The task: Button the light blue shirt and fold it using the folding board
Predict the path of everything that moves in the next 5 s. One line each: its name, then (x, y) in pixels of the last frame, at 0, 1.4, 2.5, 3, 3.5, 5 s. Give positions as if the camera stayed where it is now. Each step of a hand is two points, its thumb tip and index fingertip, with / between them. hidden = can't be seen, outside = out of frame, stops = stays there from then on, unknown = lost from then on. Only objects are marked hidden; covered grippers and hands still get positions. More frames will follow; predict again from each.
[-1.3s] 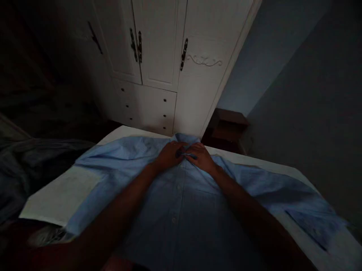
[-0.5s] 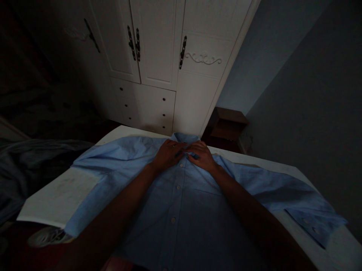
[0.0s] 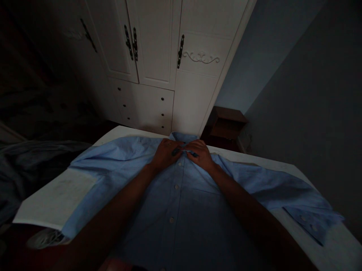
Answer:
left hand: (182, 152)/(184, 145) (181, 151)/(181, 149) (180, 151)/(176, 145) (181, 150)/(178, 144) (181, 152)/(179, 146) (170, 148)/(181, 143)
right hand: (186, 152)/(183, 151) (184, 151)/(182, 152) (182, 157)/(180, 158) (181, 153)/(182, 153) (183, 154)/(182, 154) (186, 150)/(186, 149)

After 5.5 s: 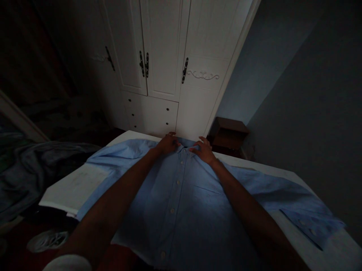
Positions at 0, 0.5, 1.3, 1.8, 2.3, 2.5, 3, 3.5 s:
left hand: (180, 145)/(178, 146) (181, 145)/(175, 137) (152, 146)/(150, 143) (149, 141)/(148, 142) (157, 138)/(157, 138) (161, 143)/(160, 143) (160, 138)/(160, 139) (163, 140)/(161, 140)
right hand: (190, 148)/(193, 146) (196, 145)/(196, 145) (202, 140)/(201, 142) (218, 160)/(216, 157) (217, 150)/(216, 153) (207, 152)/(206, 153) (209, 153)/(209, 152) (185, 147)/(183, 141)

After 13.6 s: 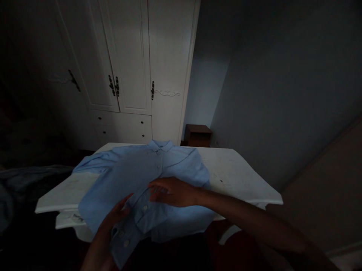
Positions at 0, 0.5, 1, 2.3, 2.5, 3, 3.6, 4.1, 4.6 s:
light blue button-up shirt: (152, 185) (153, 186) (154, 183) (153, 177) (149, 179) stops
right hand: (150, 199)/(146, 189) (202, 180)/(199, 165) (204, 175)/(200, 170) (208, 173)/(203, 170) (206, 176)/(201, 173) (203, 181)/(198, 184) (206, 174)/(203, 173) (207, 174)/(206, 174) (208, 173)/(208, 176)

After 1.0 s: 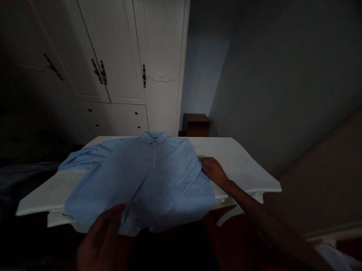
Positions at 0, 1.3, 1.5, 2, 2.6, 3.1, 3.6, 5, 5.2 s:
right hand: (201, 166)/(197, 161) (204, 164)/(200, 161) (203, 167)/(197, 164) (199, 173)/(195, 176) (203, 165)/(200, 164) (203, 164)/(203, 165) (204, 164)/(205, 167) (199, 159)/(198, 161) (200, 160)/(198, 161)

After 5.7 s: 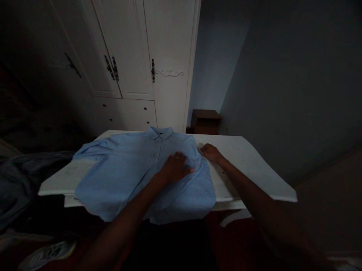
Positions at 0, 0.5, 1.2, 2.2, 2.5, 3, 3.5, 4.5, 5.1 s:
left hand: (194, 169)/(186, 158) (174, 206)/(169, 181) (126, 211)/(119, 205) (122, 223)/(123, 221) (108, 226)/(114, 226) (129, 214)/(124, 207) (121, 214)/(128, 214) (81, 152)/(86, 152) (129, 154)/(132, 153)
right hand: (201, 150)/(201, 153) (182, 149)/(185, 143) (202, 163)/(199, 151) (207, 167)/(206, 165) (207, 168)/(205, 166) (181, 167)/(177, 159) (176, 166)/(177, 157) stops

